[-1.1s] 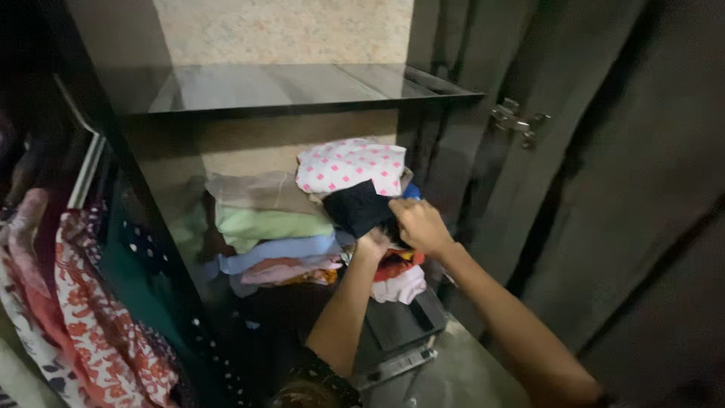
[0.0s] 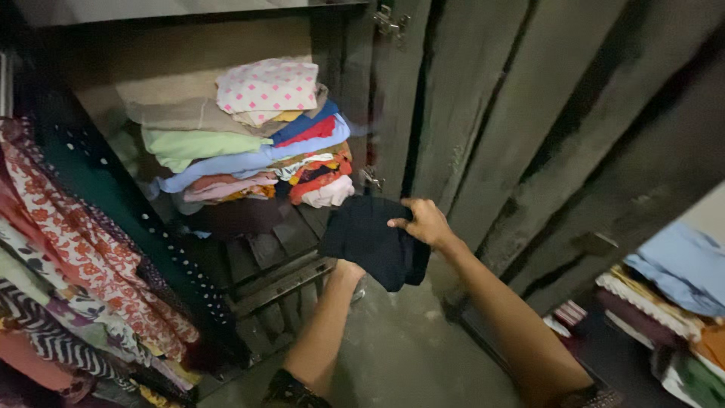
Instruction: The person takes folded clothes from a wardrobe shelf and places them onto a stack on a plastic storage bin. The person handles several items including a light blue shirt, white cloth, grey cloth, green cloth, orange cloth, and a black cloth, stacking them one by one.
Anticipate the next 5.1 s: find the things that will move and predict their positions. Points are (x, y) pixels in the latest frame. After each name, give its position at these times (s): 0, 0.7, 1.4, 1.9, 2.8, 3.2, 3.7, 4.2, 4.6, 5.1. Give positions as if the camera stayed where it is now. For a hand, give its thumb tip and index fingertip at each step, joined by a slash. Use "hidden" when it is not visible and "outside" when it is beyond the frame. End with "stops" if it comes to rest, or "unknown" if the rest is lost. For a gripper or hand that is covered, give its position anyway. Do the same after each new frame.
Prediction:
folded black cloth: (375, 240) (455, 345) outside outside outside outside outside outside outside outside
left hand: (349, 212)/(371, 208) (418, 284)/(449, 287) (609, 404)/outside outside outside outside/(716, 393) (692, 395)/(682, 373) outside/(658, 374) outside/(709, 372) outside
right hand: (387, 225)/(402, 203) (472, 335)/(480, 303) outside outside outside outside outside outside outside outside

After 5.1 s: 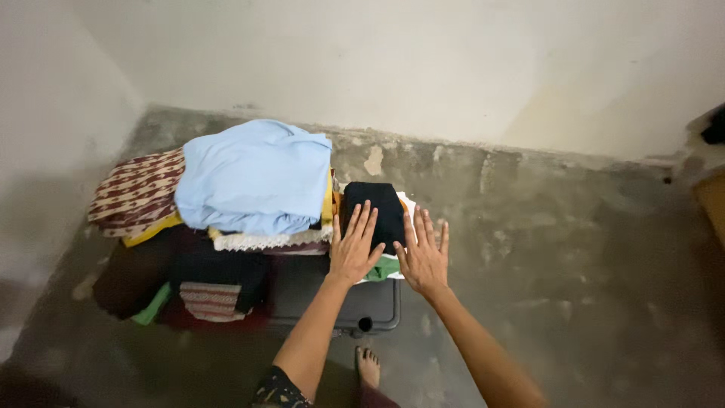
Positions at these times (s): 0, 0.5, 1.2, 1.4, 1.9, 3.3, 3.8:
left hand: (384, 245)/(374, 208) (371, 283)/(359, 238) (324, 360)/(296, 311) (289, 402)/(251, 357) outside outside outside
right hand: (396, 244)/(409, 213) (385, 278)/(397, 237) (330, 361)/(335, 308) (299, 396)/(298, 339) outside outside outside

